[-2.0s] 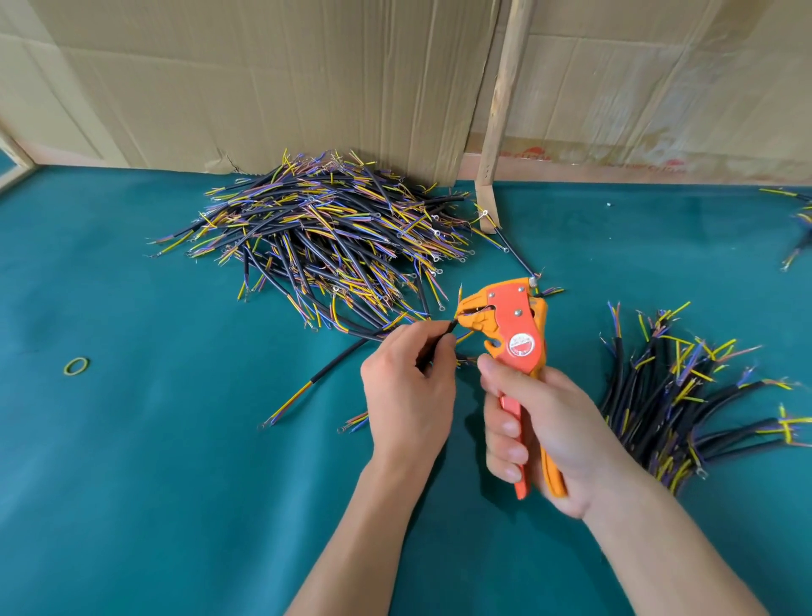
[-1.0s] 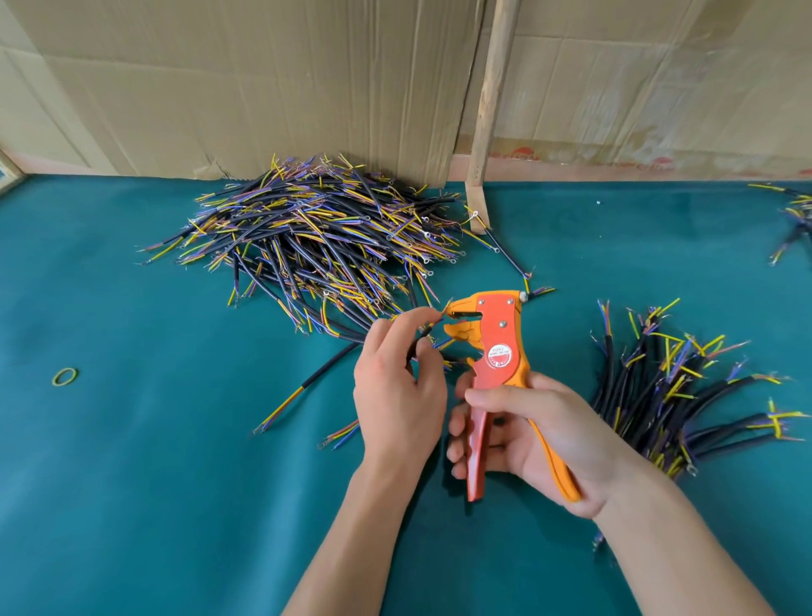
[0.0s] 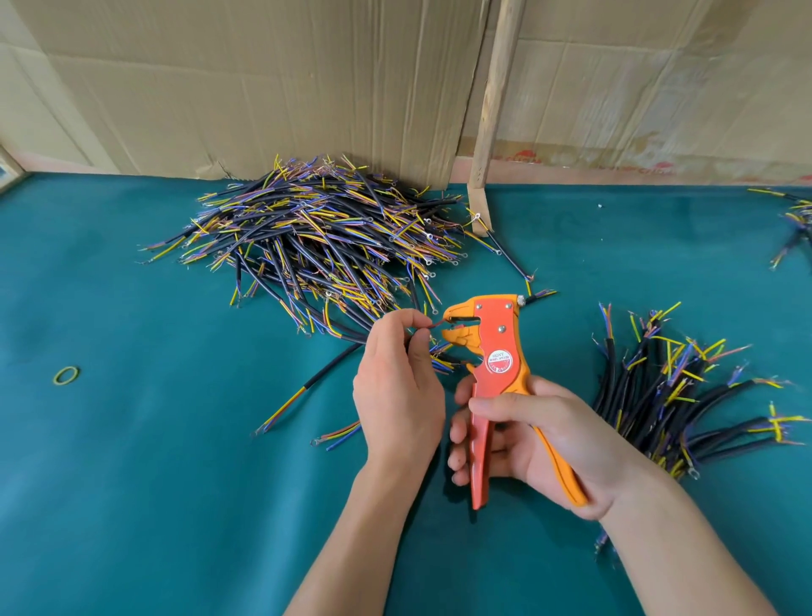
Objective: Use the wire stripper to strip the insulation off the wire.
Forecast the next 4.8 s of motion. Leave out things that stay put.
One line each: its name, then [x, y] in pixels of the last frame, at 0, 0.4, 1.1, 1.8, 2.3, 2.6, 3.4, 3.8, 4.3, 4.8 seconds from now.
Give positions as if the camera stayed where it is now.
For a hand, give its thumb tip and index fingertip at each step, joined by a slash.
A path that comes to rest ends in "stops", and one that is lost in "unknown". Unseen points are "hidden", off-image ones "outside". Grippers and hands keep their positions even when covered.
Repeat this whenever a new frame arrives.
orange wire stripper: [500, 373] [500, 375] [501, 377] [507, 376] [514, 365] [509, 370] [536, 353] [502, 374] stops
left hand: [413, 332]/[423, 326] [417, 335]/[428, 328] [422, 339]/[432, 333] [422, 338]/[430, 332] [431, 337]/[428, 334] [430, 339]/[432, 335] [419, 336]/[432, 328] [412, 337]/[423, 330] [408, 337]/[426, 336] [418, 337]/[428, 330]
right hand: [462, 414]/[451, 403] [459, 418]/[454, 408] [461, 417]/[461, 413] [463, 399]/[472, 416] [468, 381]/[488, 410] [464, 401]/[473, 405] [474, 367]/[527, 411] [465, 419]/[452, 406] [454, 413]/[453, 415] [456, 399]/[462, 419]

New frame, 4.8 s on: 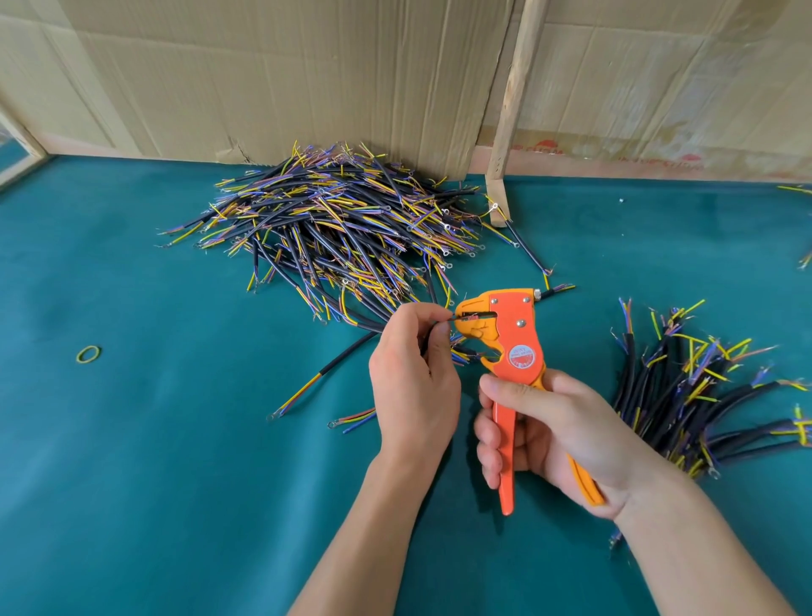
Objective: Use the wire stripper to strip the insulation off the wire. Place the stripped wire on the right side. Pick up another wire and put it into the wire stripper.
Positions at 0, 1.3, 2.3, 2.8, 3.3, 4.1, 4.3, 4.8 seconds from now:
orange wire stripper: [521, 368] [576, 337] [633, 338] [657, 317] [712, 316] [621, 321] [610, 323] [611, 322]
black cable with colored cores: [503, 317] [503, 317] [537, 300] [551, 307] [581, 300] [523, 382] [487, 379] [461, 377]
left hand: [435, 326]/[446, 320] [446, 326]/[449, 321] [504, 306]/[494, 302] [492, 325]/[513, 315] [463, 354]/[476, 347] [533, 328]/[536, 354] [504, 330]/[518, 336] [472, 333]/[493, 334]
right hand: [474, 389]/[480, 409] [521, 354]/[515, 357] [578, 339]/[575, 331] [591, 331]/[583, 293] [669, 322]/[625, 265] [576, 357]/[526, 309] [572, 354]/[513, 309] [569, 354]/[523, 305]

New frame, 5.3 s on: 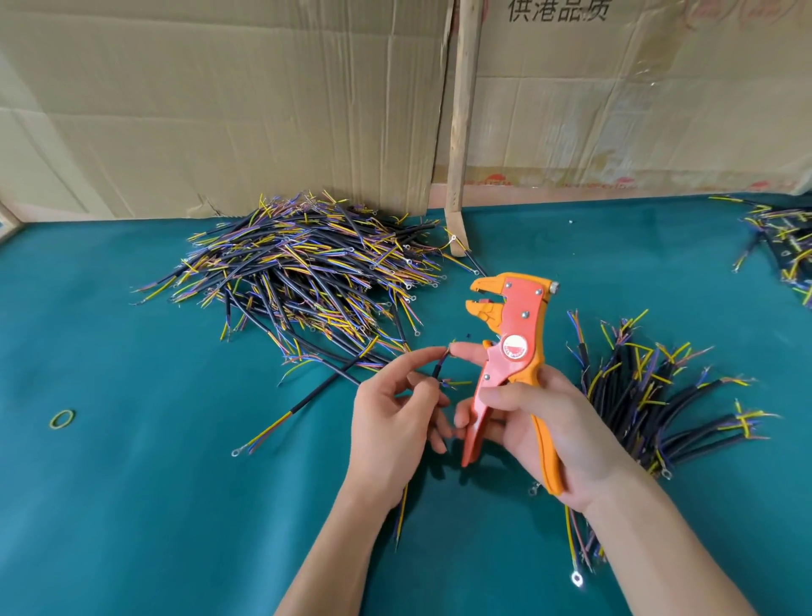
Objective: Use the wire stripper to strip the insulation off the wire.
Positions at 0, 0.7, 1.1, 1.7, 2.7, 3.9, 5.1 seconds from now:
orange wire stripper: [514, 358] [515, 358] [492, 378] [472, 391] [471, 393] [477, 392] [479, 384]
black cable with colored cores: [428, 391] [406, 390] [382, 394] [378, 390] [373, 393] [380, 394] [387, 394]
left hand: [424, 387]/[452, 356] [425, 372]/[435, 362] [400, 361]/[407, 353] [409, 360]/[415, 354] [408, 363]/[415, 355] [408, 370]/[416, 361] [408, 366]/[405, 354]
right hand: [477, 393]/[449, 347] [479, 394]/[449, 359] [463, 412]/[436, 398] [443, 430]/[423, 424] [450, 417]/[428, 419] [444, 406]/[442, 422] [428, 403]/[450, 417]

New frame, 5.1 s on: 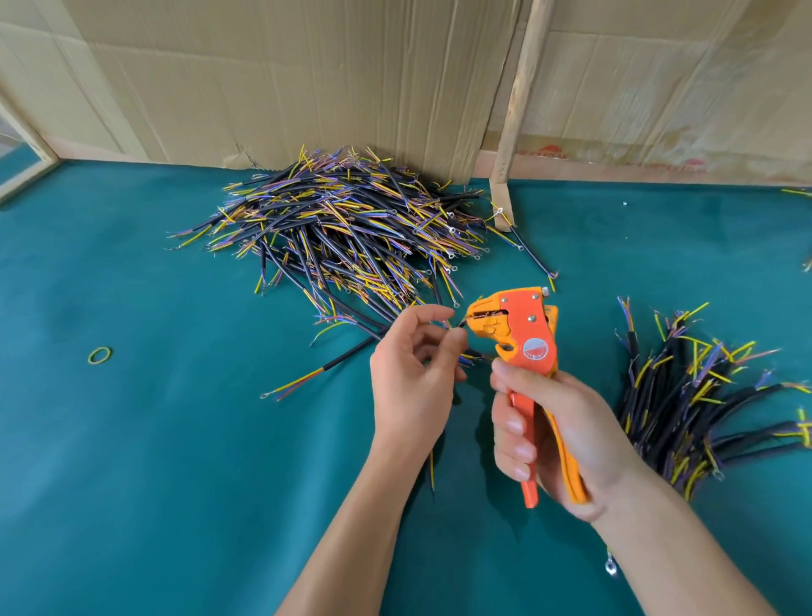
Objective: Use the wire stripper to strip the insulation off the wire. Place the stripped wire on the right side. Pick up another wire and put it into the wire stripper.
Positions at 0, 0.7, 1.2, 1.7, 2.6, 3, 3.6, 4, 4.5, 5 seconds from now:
orange wire stripper: [535, 361] [671, 321] [626, 342] [610, 333] [586, 335] [580, 336] [620, 327] [605, 329] [607, 330] [589, 333]
black cable with colored cores: [434, 362] [566, 424] [570, 456] stops
black cable with colored cores: hidden hidden [450, 299] [519, 326] [507, 361] [503, 335] [482, 350] [478, 343] stops
left hand: [450, 337]/[450, 324] [543, 332]/[566, 327] [437, 284]/[455, 287] [511, 345]/[535, 330] [496, 378]/[483, 373] [500, 331]/[521, 318] [497, 336]/[521, 319] [489, 332]/[515, 318] [481, 327]/[500, 317] [483, 328]/[509, 322]
right hand: [479, 375]/[498, 392] [639, 336]/[597, 304] [574, 346]/[566, 336] [576, 342]/[549, 328] [547, 361]/[513, 325] [540, 363]/[514, 333] [573, 348]/[555, 307] [565, 351]/[544, 313] [567, 350]/[547, 310] [553, 353]/[526, 320]

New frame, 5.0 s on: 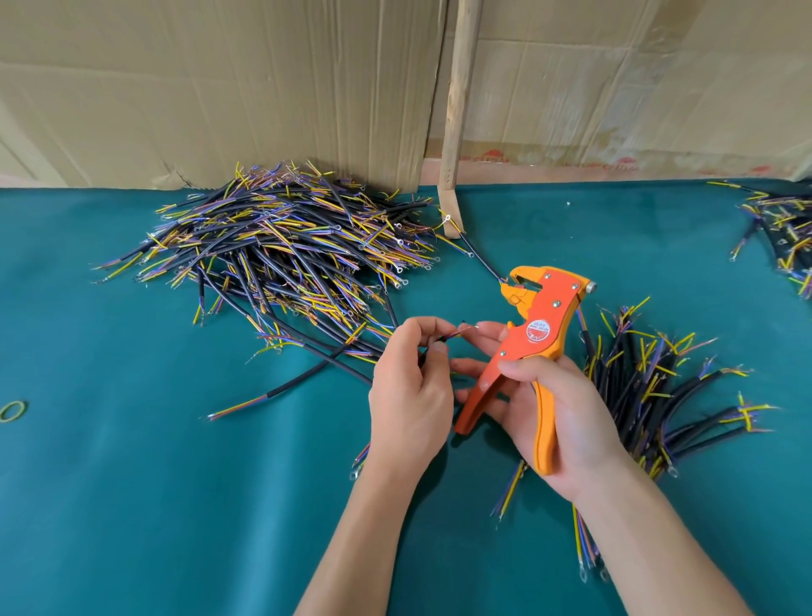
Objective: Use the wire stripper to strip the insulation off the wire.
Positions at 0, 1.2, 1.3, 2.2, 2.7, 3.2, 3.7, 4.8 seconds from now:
orange wire stripper: [534, 342] [457, 351] [461, 349] [423, 391] [430, 384] [427, 389] [433, 385] [437, 373]
black cable with colored cores: [424, 356] [354, 372] [361, 369] [325, 357] [333, 369] stops
left hand: [431, 344]/[456, 337] [380, 357]/[387, 366] [386, 360]/[391, 369] [357, 347]/[361, 345] [359, 353]/[370, 347] [362, 355]/[373, 347] [366, 357]/[356, 350] [358, 350]/[365, 340]
right hand: [499, 366]/[474, 332] [426, 380]/[408, 367] [432, 376]/[411, 362] [395, 436]/[369, 412] [397, 422]/[374, 403] [392, 422]/[373, 413] [394, 398]/[372, 405] [405, 410]/[391, 395]

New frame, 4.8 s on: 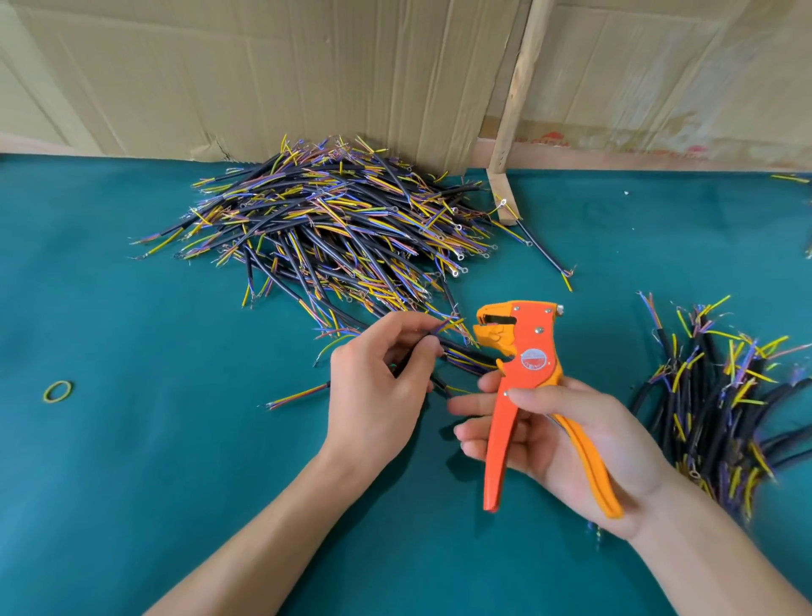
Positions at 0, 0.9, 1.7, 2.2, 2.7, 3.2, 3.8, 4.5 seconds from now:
orange wire stripper: [533, 371] [509, 387] [517, 385] [518, 385] [529, 389] stops
left hand: [427, 341]/[438, 331] [431, 344]/[443, 337] [434, 345]/[435, 344] [433, 348]/[436, 349] [434, 349]/[437, 349] [439, 346]/[451, 344] [435, 347]/[445, 344] [434, 343]/[445, 342]
right hand: [503, 410]/[473, 392] [477, 424]/[456, 413] [474, 413]/[477, 422] [474, 401]/[483, 423] [468, 403]/[492, 433] [481, 423]/[484, 423] [478, 422]/[488, 429] [475, 415]/[497, 425]

